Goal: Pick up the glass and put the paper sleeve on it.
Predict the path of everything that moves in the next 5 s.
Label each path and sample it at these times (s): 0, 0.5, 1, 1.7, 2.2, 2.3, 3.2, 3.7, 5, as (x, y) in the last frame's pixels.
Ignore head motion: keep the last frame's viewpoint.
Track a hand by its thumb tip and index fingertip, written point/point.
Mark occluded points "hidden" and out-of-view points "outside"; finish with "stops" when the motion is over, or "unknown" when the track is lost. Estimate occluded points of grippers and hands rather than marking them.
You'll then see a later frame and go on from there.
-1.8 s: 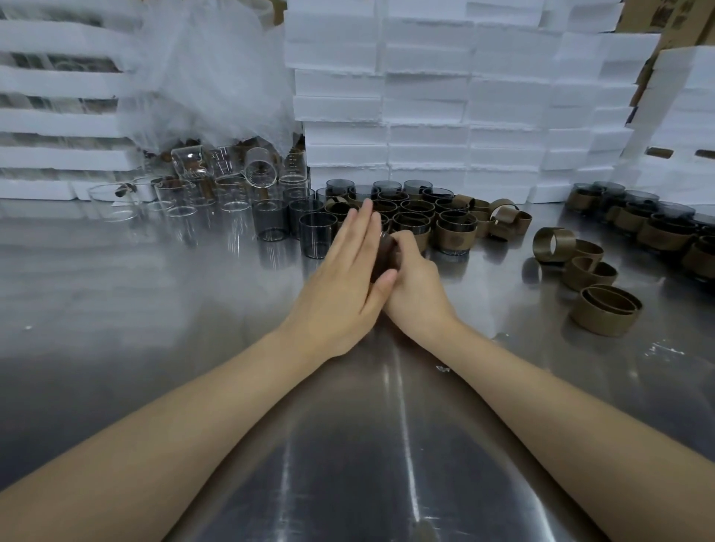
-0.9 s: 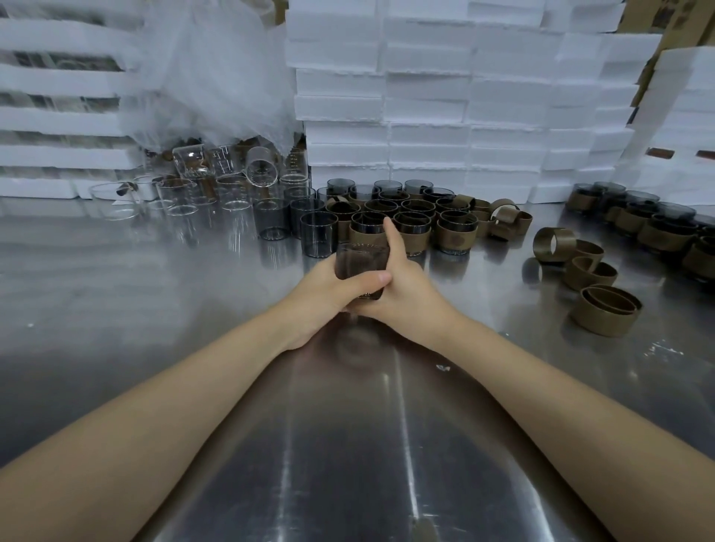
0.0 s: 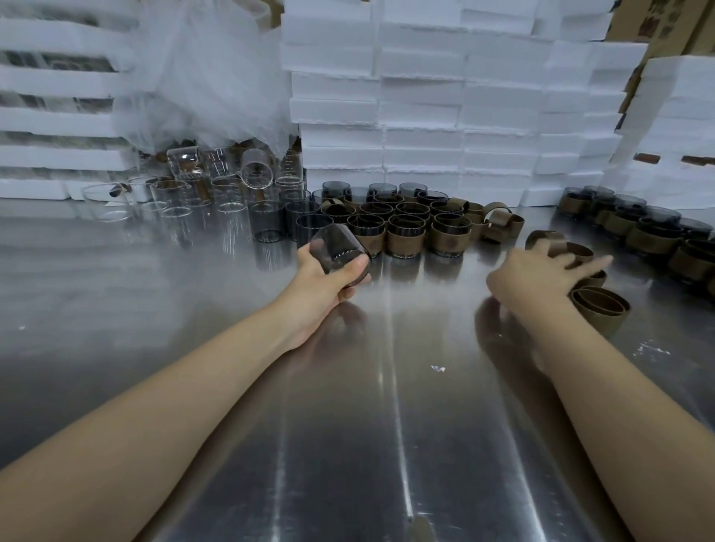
smoky gray glass cup: (340, 253) (350, 259) (363, 265) (369, 267) (371, 266) (371, 266) (372, 265) (379, 256) (379, 239)
brown paper sleeve: (589, 276) (488, 248) (453, 248) (379, 259) (377, 264) (377, 264) (374, 261) (381, 252) (379, 242)
left hand: (362, 259)/(335, 241) (361, 254)/(359, 250) (369, 258)/(366, 235) (360, 250)/(373, 243) (361, 276)/(381, 245) (359, 274)/(375, 242) (363, 272)/(369, 240) (366, 243)/(382, 242) (364, 241)/(363, 226)
right hand: (514, 278)/(523, 270) (497, 263)/(501, 238) (468, 234)/(465, 233) (396, 247)/(407, 256) (388, 249)/(388, 254) (388, 249)/(385, 252) (388, 245)/(380, 238) (394, 234)/(365, 239) (397, 226)/(370, 220)

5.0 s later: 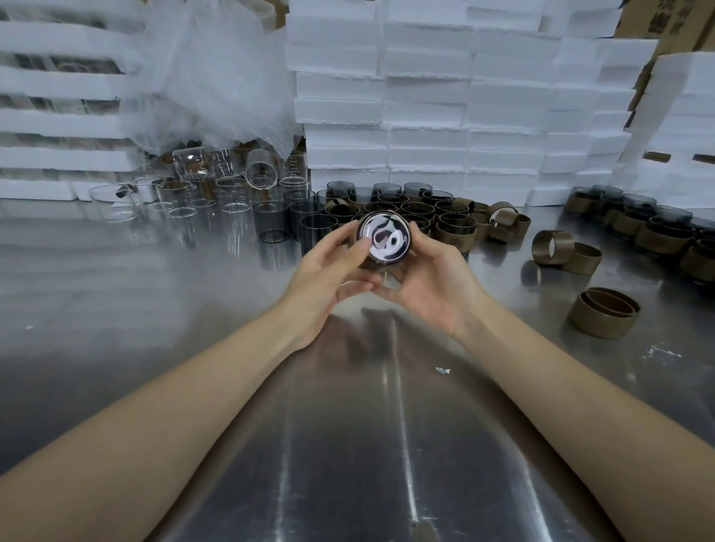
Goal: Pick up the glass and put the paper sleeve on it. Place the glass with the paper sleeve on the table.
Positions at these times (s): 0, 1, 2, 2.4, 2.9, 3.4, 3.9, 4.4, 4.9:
smoky gray glass cup: (383, 239) (378, 260) (381, 270) (382, 267) (385, 275) (435, 254) (429, 248) (435, 235) (435, 235)
brown paper sleeve: (383, 242) (378, 264) (380, 273) (382, 271) (386, 277) (434, 261) (423, 255) (439, 245) (439, 245)
smoky gray glass cup: (316, 230) (316, 230) (316, 230) (316, 230) (316, 230) (316, 230) (321, 231) (373, 266) (404, 255)
left hand: (369, 241)/(367, 226) (354, 297)/(364, 236) (346, 291)/(370, 258) (364, 299)/(371, 240) (365, 297)/(376, 242) (337, 270)/(336, 230) (335, 241)/(326, 235) (367, 266)/(368, 261) (389, 262)/(384, 244)
right hand: (402, 226)/(375, 220) (398, 236)/(366, 245) (380, 260)/(391, 265) (377, 285)/(375, 240) (367, 272)/(382, 265) (429, 260)/(454, 231) (428, 259)/(419, 252) (384, 300)/(384, 237) (374, 277)/(391, 232)

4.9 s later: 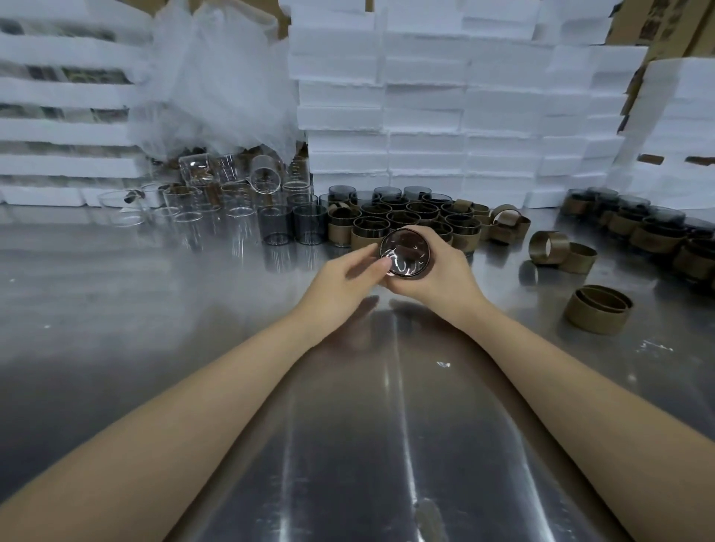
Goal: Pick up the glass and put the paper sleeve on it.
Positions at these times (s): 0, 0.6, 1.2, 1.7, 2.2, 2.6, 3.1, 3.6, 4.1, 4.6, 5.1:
smoky gray glass cup: (406, 253) (388, 258) (381, 273) (379, 279) (385, 273) (397, 266) (404, 262) (388, 253) (379, 257) (370, 267) (367, 268)
left hand: (390, 261)/(385, 245) (373, 242)/(384, 260) (387, 244)/(398, 263) (401, 261)/(383, 265) (413, 286)/(391, 270) (402, 287)/(382, 265) (383, 270)/(387, 269) (357, 225)/(372, 224) (398, 260)/(388, 229) (345, 220)/(378, 243) (395, 255)/(378, 248)
right hand: (377, 276)/(392, 233) (366, 294)/(376, 235) (367, 305)/(360, 244) (367, 307)/(354, 234) (378, 309)/(366, 254) (382, 302)/(379, 248) (383, 294)/(383, 247) (392, 232)/(382, 238) (389, 237)/(356, 268) (380, 243)/(357, 284) (381, 247)/(351, 273)

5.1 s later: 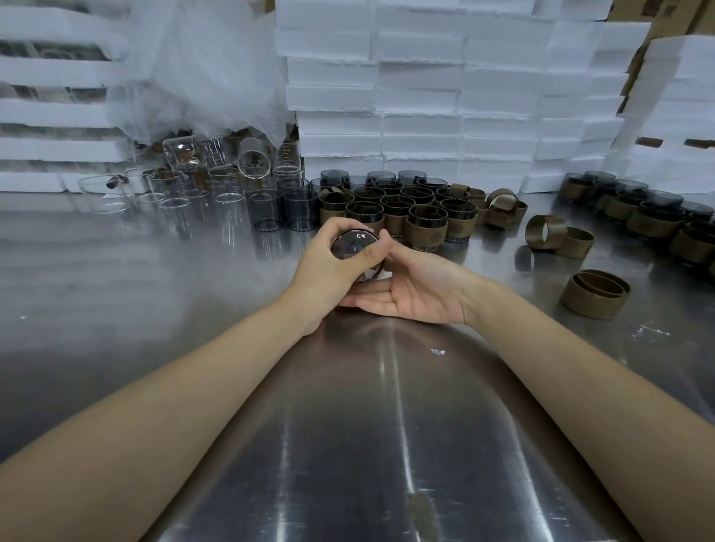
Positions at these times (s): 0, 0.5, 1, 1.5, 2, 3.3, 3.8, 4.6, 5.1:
smoky gray glass cup: (357, 253) (366, 257) (360, 246) (354, 235) (395, 262) (352, 239) (378, 239) (383, 230) (367, 251)
left hand: (388, 240)/(370, 233) (343, 213)/(371, 225) (415, 272)/(413, 214) (347, 216)/(338, 225) (410, 267)/(391, 211) (369, 232)/(335, 224) (374, 230)/(376, 252) (352, 224)/(371, 245) (379, 233)/(356, 214)
right hand: (374, 231)/(343, 259) (372, 234)/(346, 248) (398, 220)/(364, 230) (380, 226)/(365, 236) (372, 264)/(370, 240) (370, 278)/(368, 192) (379, 268)/(394, 201) (367, 265)/(385, 221) (357, 280)/(376, 254)

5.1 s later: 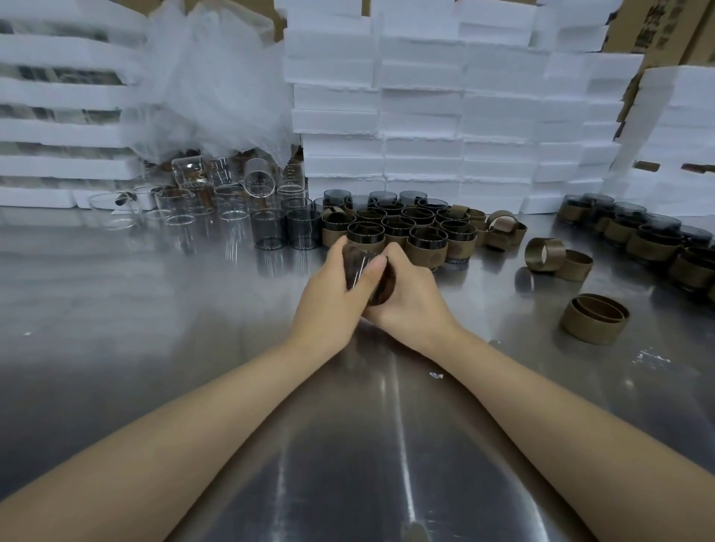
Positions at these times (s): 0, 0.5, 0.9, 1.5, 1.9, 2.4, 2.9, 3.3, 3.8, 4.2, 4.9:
smoky gray glass cup: (368, 273) (359, 280) (364, 267) (365, 271) (364, 265) (366, 268) (364, 264) (375, 275) (386, 280) stops
brown paper sleeve: (599, 308) (599, 308) (599, 308) (616, 308) (441, 284) (424, 262) (408, 236) (389, 257) (392, 272) (390, 267) (386, 270)
brown paper sleeve: (594, 322) (594, 322) (594, 322) (621, 315) (408, 287) (407, 288) (407, 288) (407, 288) hidden hidden hidden
left hand: (379, 256)/(357, 236) (321, 235)/(374, 256) (375, 254)/(382, 260) (368, 243)/(379, 254) (345, 235)/(374, 245) (352, 249)/(373, 254) (355, 263)/(361, 244) (371, 272)/(369, 246) (375, 255)/(377, 268) (379, 264)/(376, 261) (377, 272)/(374, 259)
right hand: (357, 302)/(375, 276) (330, 318)/(357, 240) (353, 297)/(365, 264) (515, 281)/(515, 279) (470, 269)/(439, 258) (426, 276)/(433, 272) (401, 251)/(413, 210) (406, 240)/(384, 232) (402, 245)/(380, 232) (399, 248)/(376, 222) (402, 264)/(377, 224)

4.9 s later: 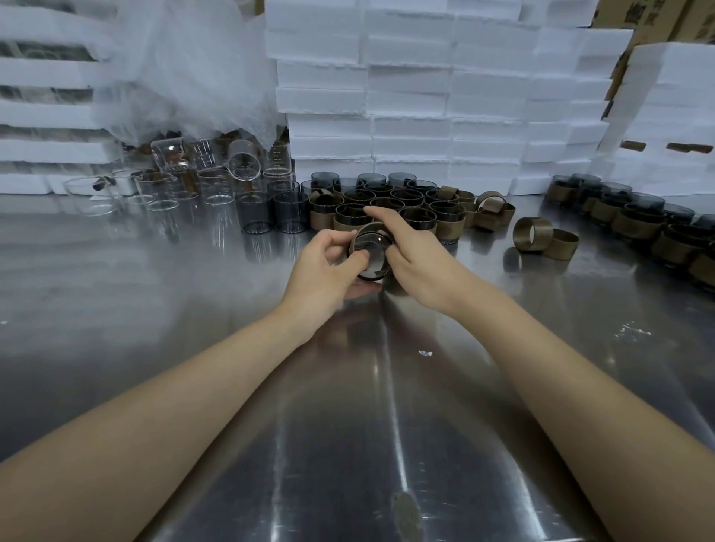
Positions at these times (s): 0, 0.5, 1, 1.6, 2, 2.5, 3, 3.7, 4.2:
smoky gray glass cup: (372, 256) (373, 259) (377, 236) (372, 249) (377, 248) (373, 247) (363, 241) (362, 250) (363, 251)
brown paper sleeve: (373, 247) (375, 252) (376, 229) (370, 252) (376, 253) (372, 255) (363, 242) (362, 250) (363, 253)
left hand: (366, 252)/(362, 239) (367, 262)/(365, 237) (364, 226)/(375, 217) (359, 222)/(370, 235) (356, 221)/(368, 238) (353, 220)/(367, 239) (384, 272)/(356, 193) (378, 274)/(341, 235) (378, 276)/(343, 236)
right hand: (391, 244)/(364, 204) (397, 251)/(369, 217) (383, 203)/(358, 219) (388, 212)/(359, 226) (394, 216)/(379, 214) (392, 226)/(374, 224) (390, 214)/(371, 208) (382, 232)/(357, 215) (385, 242)/(360, 224)

